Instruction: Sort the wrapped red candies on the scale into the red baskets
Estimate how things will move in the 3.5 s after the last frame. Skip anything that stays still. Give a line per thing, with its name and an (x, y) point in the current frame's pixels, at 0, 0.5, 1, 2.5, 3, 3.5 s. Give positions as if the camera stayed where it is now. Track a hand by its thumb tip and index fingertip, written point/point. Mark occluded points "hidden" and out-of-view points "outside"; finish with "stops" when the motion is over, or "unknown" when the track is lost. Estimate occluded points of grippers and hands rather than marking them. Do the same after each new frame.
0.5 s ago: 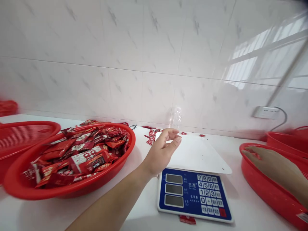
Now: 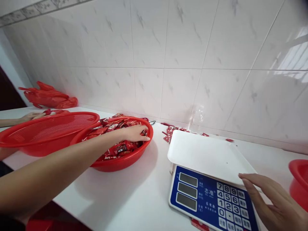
bunch of red candies with a long red-and-white packet: hidden hidden hidden hidden (130, 136) (150, 109)
left hand: (149, 139)/(149, 134) (145, 145)/(147, 135) (145, 130)/(144, 130) unknown

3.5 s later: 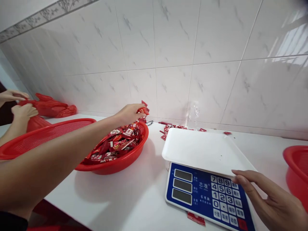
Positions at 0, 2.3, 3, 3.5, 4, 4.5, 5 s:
bunch of red candies with a long red-and-white packet: (143, 110) (196, 149) (209, 147) (199, 145) (208, 145) (207, 145) (190, 125)
left hand: (142, 116)/(143, 115) (129, 125)/(132, 124) (215, 159)/(210, 137) (188, 141)/(189, 138) (215, 158)/(206, 134) (216, 156)/(208, 140) (203, 116)/(196, 123)

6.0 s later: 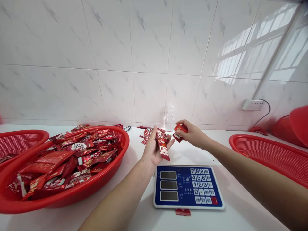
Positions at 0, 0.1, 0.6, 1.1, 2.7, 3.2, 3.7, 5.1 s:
bunch of red candies with a long red-and-white packet: (162, 142) (163, 143) (160, 146) (153, 142) (164, 148) (124, 128) hidden outside
left hand: (156, 126)/(163, 131) (158, 126)/(165, 130) (161, 130)/(159, 131) (153, 128)/(153, 128) (166, 133)/(167, 133) (136, 122)/(133, 123) unknown
right hand: (178, 132)/(176, 127) (171, 131)/(167, 126) (157, 142)/(161, 117) (166, 148)/(163, 147) (174, 140)/(167, 137) (180, 145)/(174, 138) (177, 149)/(171, 143) (184, 149)/(176, 146)

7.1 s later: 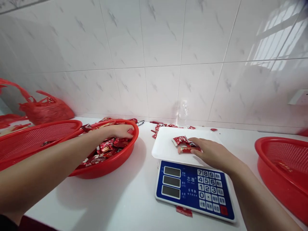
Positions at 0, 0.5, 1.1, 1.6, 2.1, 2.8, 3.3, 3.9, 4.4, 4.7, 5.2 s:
bunch of red wrapped candies: (186, 145) (186, 145) (186, 145) (184, 146) (181, 143) (175, 138) (173, 140) (170, 138) (171, 138) (171, 133) (168, 134)
left hand: (134, 137)/(135, 135) (130, 143)/(130, 141) (135, 127)/(135, 125) (189, 132)/(188, 129) (181, 155)/(185, 138) (180, 126)/(185, 127) (176, 125)/(172, 127) (172, 121)/(168, 124) (175, 129)/(168, 131) (176, 127)/(175, 130) (170, 131)/(167, 127)
right hand: (193, 148)/(189, 142) (192, 149)/(188, 142) (192, 149)/(187, 141) (194, 150)/(189, 145) (193, 149)/(188, 145) (182, 138)/(179, 134) (194, 144)/(192, 144) (177, 145)/(174, 143) (177, 148)/(173, 153) (187, 135)/(183, 135) (180, 145)/(178, 135)

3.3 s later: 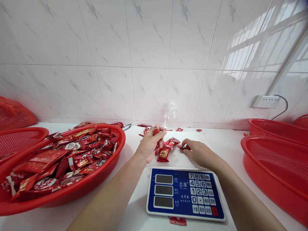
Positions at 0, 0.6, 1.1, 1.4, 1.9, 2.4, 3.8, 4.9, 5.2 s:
bunch of red wrapped candies: (165, 146) (162, 144) (163, 144) (162, 139) (159, 140) (167, 144) (171, 136) (185, 140) (191, 140)
left hand: (167, 131)/(164, 133) (163, 127)/(159, 130) (166, 135)/(159, 137) (168, 133)/(166, 135) (161, 137)/(158, 132) (160, 149)/(164, 146) (169, 136)/(163, 126) (182, 159)/(182, 125) (189, 164)/(182, 123)
right hand: (186, 149)/(182, 148) (170, 152)/(166, 149) (169, 155)/(165, 161) (179, 140)/(174, 141) (172, 151)/(169, 141) (179, 152)/(174, 148) (190, 128)/(178, 130) (174, 145)/(177, 129) (179, 143)/(183, 128)

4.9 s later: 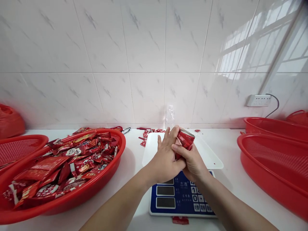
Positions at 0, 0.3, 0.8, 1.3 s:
bunch of red wrapped candies: (184, 141) (189, 140) (282, 145) hidden
left hand: (182, 159)/(180, 126) (188, 163)/(180, 124) (184, 151)/(174, 122) (185, 156)/(176, 125)
right hand: (173, 146)/(176, 131) (178, 143)/(182, 129) (260, 143)/(271, 135) (265, 151)/(271, 143)

